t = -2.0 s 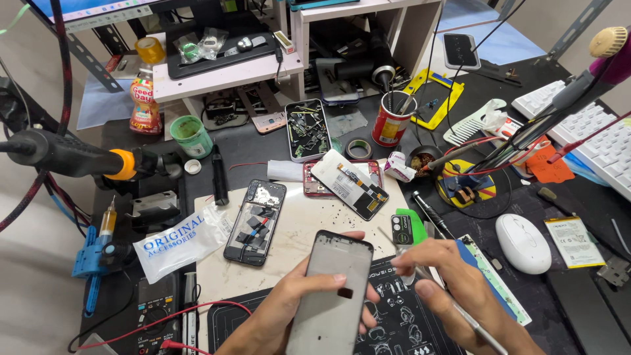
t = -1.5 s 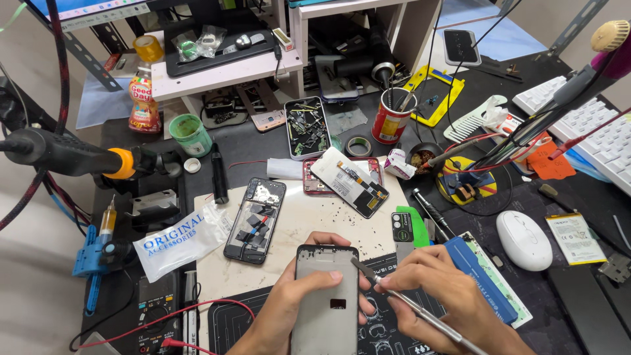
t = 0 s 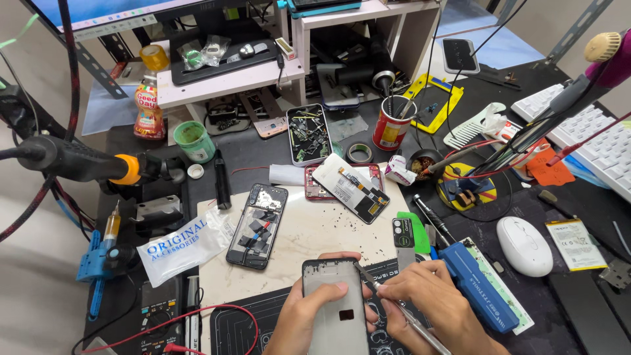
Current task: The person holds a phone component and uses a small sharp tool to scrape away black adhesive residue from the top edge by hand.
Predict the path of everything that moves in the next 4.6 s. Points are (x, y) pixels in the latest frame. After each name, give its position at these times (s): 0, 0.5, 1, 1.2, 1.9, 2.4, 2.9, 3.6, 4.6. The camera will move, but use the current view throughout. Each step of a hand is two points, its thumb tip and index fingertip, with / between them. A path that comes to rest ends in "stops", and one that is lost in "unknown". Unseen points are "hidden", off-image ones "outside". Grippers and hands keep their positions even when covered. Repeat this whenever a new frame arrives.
silver craft knife: (404, 313) (399, 311) (403, 313) (406, 314) (419, 312) (419, 315) (411, 314) (404, 317) (413, 317)
left hand: (341, 286)/(355, 257) (341, 287)/(354, 253) (337, 287)/(352, 256) (336, 287)/(353, 257) (339, 292)/(360, 263) (331, 282)/(350, 254) (336, 290)/(352, 257) (337, 289)/(350, 259) (332, 285)/(350, 278)

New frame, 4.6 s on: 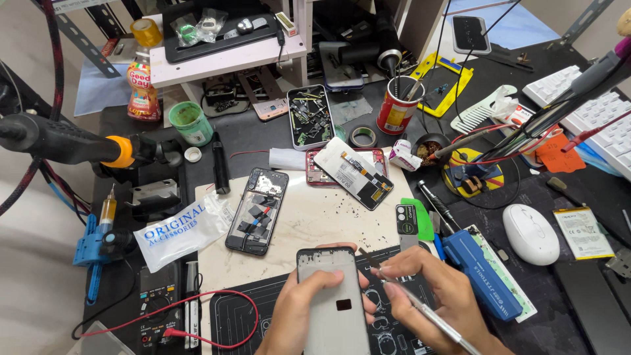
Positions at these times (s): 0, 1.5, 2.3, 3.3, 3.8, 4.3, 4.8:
gray phone frame with black rim: (332, 309) (332, 310) (315, 283) (305, 277) (307, 272) (307, 270) (302, 269)
silver craft knife: (418, 304) (432, 270) (388, 307) (399, 315) (392, 311) stops
left hand: (334, 271)/(353, 264) (336, 275)/(365, 258) (316, 252)/(328, 211) (305, 240)/(321, 208) (311, 234)/(332, 228) (313, 231)/(334, 227) (302, 231)/(316, 200)
right hand: (393, 291)/(393, 275) (399, 253)/(386, 252) (365, 300)/(372, 290) (374, 309)/(377, 297) (375, 306)/(374, 293) (372, 303)/(359, 285) (370, 298)/(360, 286)

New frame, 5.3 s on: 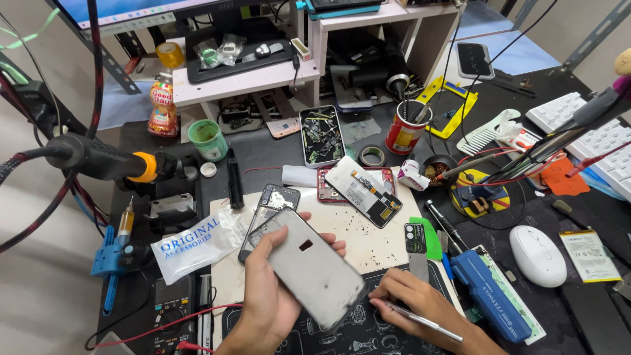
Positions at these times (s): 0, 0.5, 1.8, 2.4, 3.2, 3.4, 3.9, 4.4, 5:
gray phone frame with black rim: (305, 267) (307, 251) (333, 298) (330, 300) (325, 278) (325, 282) stops
silver craft knife: (412, 316) (407, 327) (434, 287) (421, 334) (397, 322) (403, 325) stops
left hand: (283, 229)/(310, 215) (302, 239)/(308, 218) (343, 298)/(355, 265) (343, 308)/(350, 271) (330, 274)/(340, 256) (330, 276)/(339, 260) (326, 278)/(335, 262) stops
right hand: (376, 309)/(378, 298) (370, 319)/(373, 308) (408, 272)/(409, 262) (410, 335)/(419, 328) (379, 315)/(377, 298) (379, 316)/(379, 299) (381, 319)/(378, 306) stops

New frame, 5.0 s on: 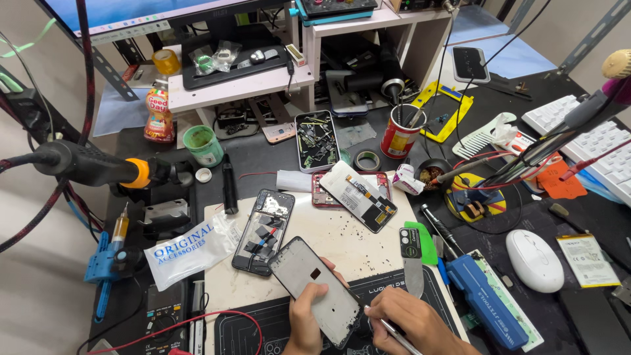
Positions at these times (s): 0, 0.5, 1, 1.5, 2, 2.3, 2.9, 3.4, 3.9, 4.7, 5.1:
right hand: (374, 328)/(370, 313) (374, 324)/(369, 309) (373, 329)/(371, 315) (372, 325)/(370, 311) (374, 325)/(372, 313) (373, 326)/(372, 312) (379, 324)/(377, 312) (373, 320)/(368, 306) (374, 322)/(372, 309) (369, 317)/(365, 300) (370, 315)/(365, 301)

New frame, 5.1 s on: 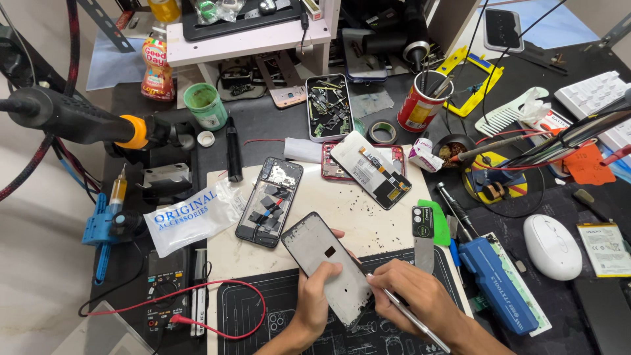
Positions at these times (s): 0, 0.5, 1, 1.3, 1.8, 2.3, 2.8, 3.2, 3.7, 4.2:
gray phone frame with black rim: (328, 268) (330, 268) (329, 264) (325, 270) (328, 273) (329, 276) (327, 276) (333, 278) stops
silver craft knife: (403, 309) (391, 298) (407, 304) (403, 307) (398, 306) (400, 306) (402, 307) (403, 307) (401, 308) (401, 312)
left hand: (333, 265)/(338, 236) (335, 267)/(339, 239) (321, 242)/(346, 237) (317, 245)/(330, 225) (323, 246)/(337, 230) (323, 250)/(337, 235) (319, 248)/(331, 232) (326, 254)/(335, 237) stops
right hand: (377, 293)/(374, 279) (365, 279)/(365, 267) (383, 292)/(380, 278) (379, 300)/(379, 286) (377, 296)/(377, 287) (376, 296)/(374, 281) (379, 297)/(382, 285) (377, 295)/(383, 287) (377, 299)/(382, 289) (377, 301)/(382, 291)

